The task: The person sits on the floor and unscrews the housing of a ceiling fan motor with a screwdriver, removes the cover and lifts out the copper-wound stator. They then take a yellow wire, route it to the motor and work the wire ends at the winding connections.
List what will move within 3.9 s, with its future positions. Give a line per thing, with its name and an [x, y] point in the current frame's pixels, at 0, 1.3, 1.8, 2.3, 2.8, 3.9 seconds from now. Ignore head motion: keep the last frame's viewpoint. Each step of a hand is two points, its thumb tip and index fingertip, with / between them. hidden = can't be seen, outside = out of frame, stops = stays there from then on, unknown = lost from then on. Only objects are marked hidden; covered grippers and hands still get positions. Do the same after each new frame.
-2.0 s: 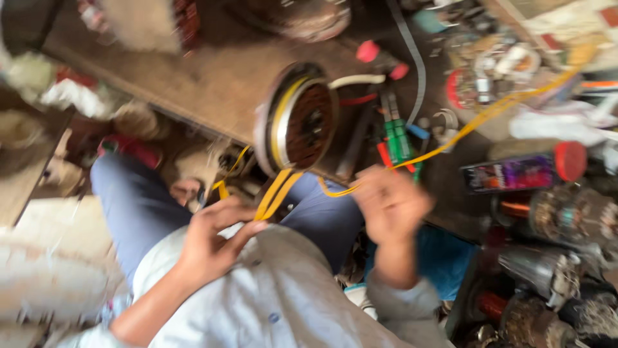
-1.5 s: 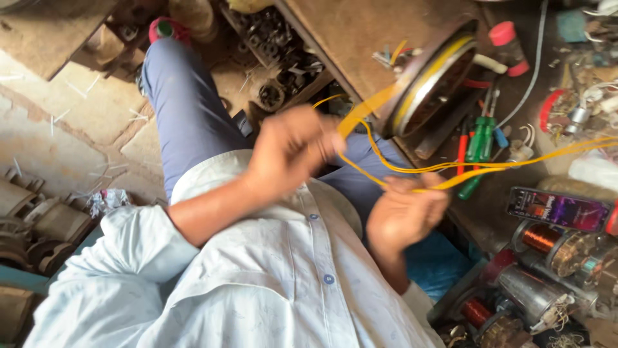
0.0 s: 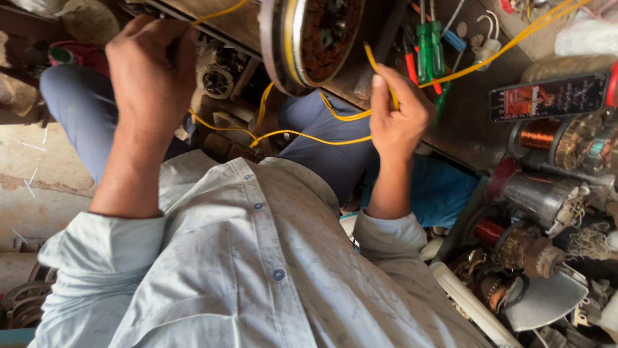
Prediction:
yellow test wire: [323, 141] [330, 135] [329, 137] [327, 143] [327, 146] [304, 116]
left hand: [184, 39]/[186, 31] [180, 38]/[183, 34] [178, 38]/[181, 35] [175, 38]/[180, 33] [174, 37]/[177, 30] [155, 6]/outside
right hand: [380, 76]/[383, 65] [371, 67]/[366, 58] [367, 69]/[363, 62] [366, 84]/[360, 74] [365, 82]/[359, 73] [376, 71]/[373, 59]

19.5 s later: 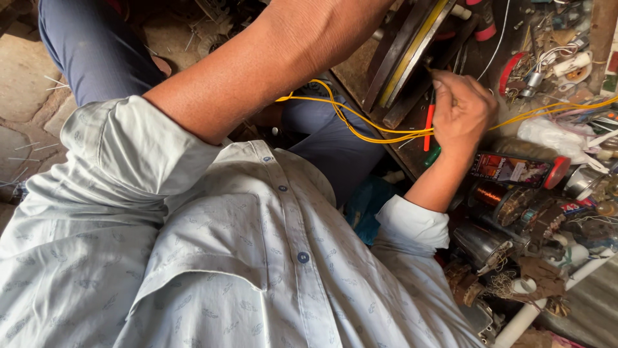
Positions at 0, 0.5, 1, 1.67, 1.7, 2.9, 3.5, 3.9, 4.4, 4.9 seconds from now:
right hand: [443, 80]/[440, 73] [441, 82]/[438, 73] [449, 84]/[444, 74] [453, 84]/[451, 75] [453, 84]/[450, 75] [423, 80]/[421, 70] [420, 79]/[419, 68] stops

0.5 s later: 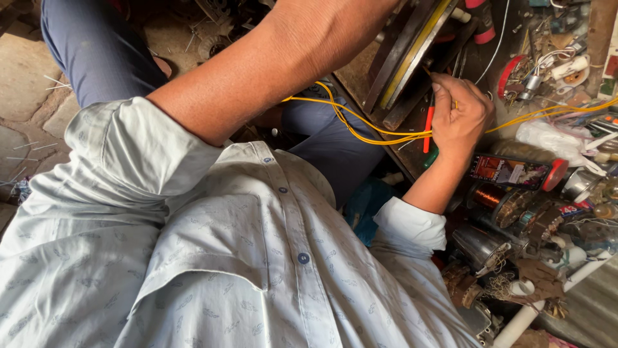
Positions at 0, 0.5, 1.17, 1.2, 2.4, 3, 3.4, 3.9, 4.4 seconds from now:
yellow test wire: [372, 140] [366, 138] [371, 137] [369, 137] [372, 129] [369, 131] stops
right hand: [441, 84]/[438, 75] [448, 86]/[443, 76] [453, 86]/[450, 77] [452, 86]/[450, 76] [423, 81]/[421, 72] [419, 80]/[418, 70] stops

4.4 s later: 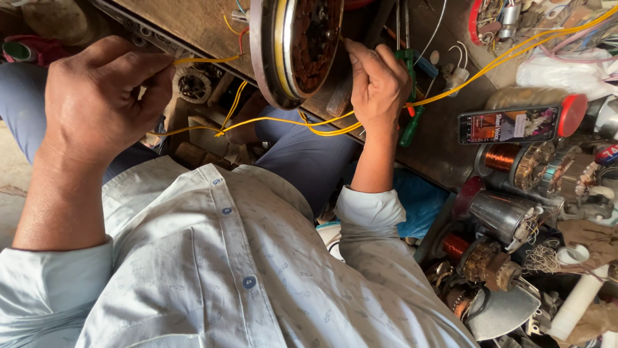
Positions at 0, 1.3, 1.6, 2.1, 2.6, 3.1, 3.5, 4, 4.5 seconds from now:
left hand: [165, 69]/[163, 65] [163, 69]/[163, 64] [138, 58]/[140, 49] [162, 14]/[160, 19] [162, 9]/outside [171, 17]/outside [179, 25]/[170, 20] [158, 26]/[155, 30] [148, 21]/[148, 32]
right hand: [355, 51]/[350, 40] [356, 49]/[353, 38] [359, 48]/[354, 37] [361, 47]/[356, 33] [367, 44]/[360, 30] [374, 46]/[366, 29] [372, 47]/[366, 33] [364, 49]/[359, 37] [360, 47]/[356, 36]

